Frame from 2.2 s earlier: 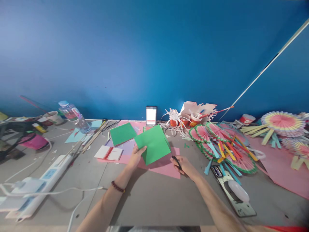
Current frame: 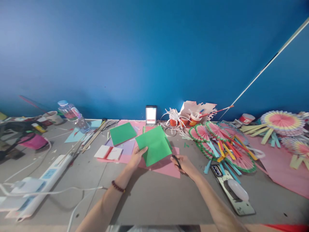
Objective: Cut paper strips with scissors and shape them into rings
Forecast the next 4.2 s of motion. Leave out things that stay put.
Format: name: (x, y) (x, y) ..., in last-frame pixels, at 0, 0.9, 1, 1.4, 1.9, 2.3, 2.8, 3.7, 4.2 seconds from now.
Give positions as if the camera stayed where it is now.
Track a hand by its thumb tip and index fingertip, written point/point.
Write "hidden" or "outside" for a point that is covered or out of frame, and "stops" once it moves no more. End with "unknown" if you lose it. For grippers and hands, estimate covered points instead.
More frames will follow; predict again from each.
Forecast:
green paper sheet: (154, 146) (157, 150) (157, 150) (157, 150) (156, 150) (157, 150) (159, 153) stops
left hand: (148, 147)/(149, 145) (151, 150)/(152, 147) (151, 150)/(152, 148) (151, 150)/(152, 148) (152, 150)/(152, 148) (151, 150)/(152, 148) (153, 153)/(154, 150) stops

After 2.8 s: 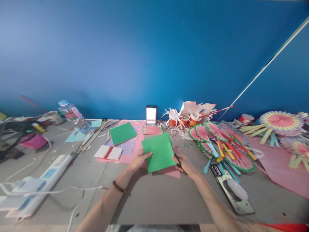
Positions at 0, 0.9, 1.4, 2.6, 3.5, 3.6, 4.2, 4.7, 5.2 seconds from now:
green paper sheet: (159, 153) (159, 153) (159, 153) (161, 156) (161, 156) (160, 154) (148, 142) stops
black-handled scissors: (176, 157) (176, 157) (176, 157) (176, 156) (176, 155) (177, 154) (180, 150) (173, 159) (172, 159)
left hand: (153, 152)/(154, 150) (154, 153)/(154, 149) (153, 153)/(155, 149) (155, 156)/(156, 153) (155, 155)/(156, 152) (154, 153)/(154, 149) (144, 144)/(143, 141) stops
right hand: (171, 155)/(174, 162) (171, 156)/(175, 162) (170, 156)/(175, 162) (171, 154)/(176, 161) (171, 153)/(176, 160) (172, 153)/(177, 161) (182, 148)/(176, 158) (168, 161)/(175, 164) (167, 162)/(174, 166)

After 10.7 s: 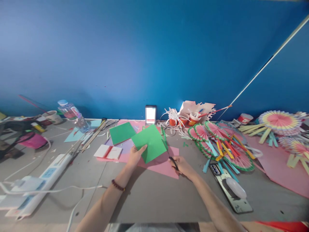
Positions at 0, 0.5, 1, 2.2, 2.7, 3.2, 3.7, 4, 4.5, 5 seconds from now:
green paper sheet: (150, 143) (151, 144) (152, 145) (152, 145) (152, 145) (152, 145) (151, 145) (151, 145) (152, 146) (155, 150)
left hand: (148, 145)/(146, 142) (149, 147)/(148, 144) (150, 147)/(149, 144) (150, 147)/(148, 144) (149, 147)/(148, 144) (150, 147)/(148, 144) (149, 147)/(148, 144) (149, 147)/(148, 143) (150, 148)/(149, 144) (153, 151)/(153, 146)

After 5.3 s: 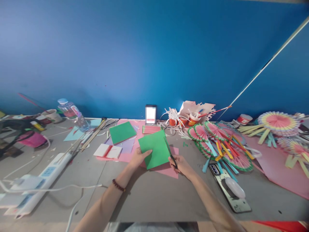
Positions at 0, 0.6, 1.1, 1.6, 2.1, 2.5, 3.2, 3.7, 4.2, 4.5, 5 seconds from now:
green paper sheet: (154, 150) (154, 150) (155, 150) (155, 150) (156, 151) (157, 154) (157, 154) (158, 155) (157, 154) (151, 145) (144, 140)
left hand: (153, 150)/(153, 146) (153, 150)/(152, 146) (153, 151)/(152, 147) (153, 151)/(152, 146) (154, 153)/(153, 148) (156, 155)/(155, 150) (156, 155)/(155, 150) (156, 156)/(156, 151) (155, 155)/(155, 151) (149, 147)/(148, 144) (142, 142)/(140, 140)
right hand: (166, 158)/(172, 164) (167, 157)/(173, 164) (167, 157)/(172, 165) (167, 158)/(171, 165) (167, 157)/(172, 163) (167, 156)/(173, 162) (168, 156)/(173, 162) (168, 156)/(174, 162) (169, 154)/(173, 161) (173, 151)/(171, 161) (165, 161)/(169, 165)

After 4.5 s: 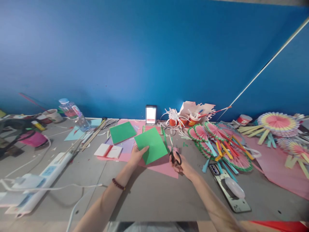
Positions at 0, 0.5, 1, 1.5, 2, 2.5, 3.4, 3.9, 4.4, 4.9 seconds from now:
green paper sheet: (152, 145) (144, 140) (148, 142) stops
black-handled scissors: (174, 153) (171, 159) stops
left hand: (149, 147)/(148, 144) (143, 142)/(140, 140) (146, 144)/(145, 141) stops
right hand: (174, 151)/(171, 161) (165, 160)/(169, 165) stops

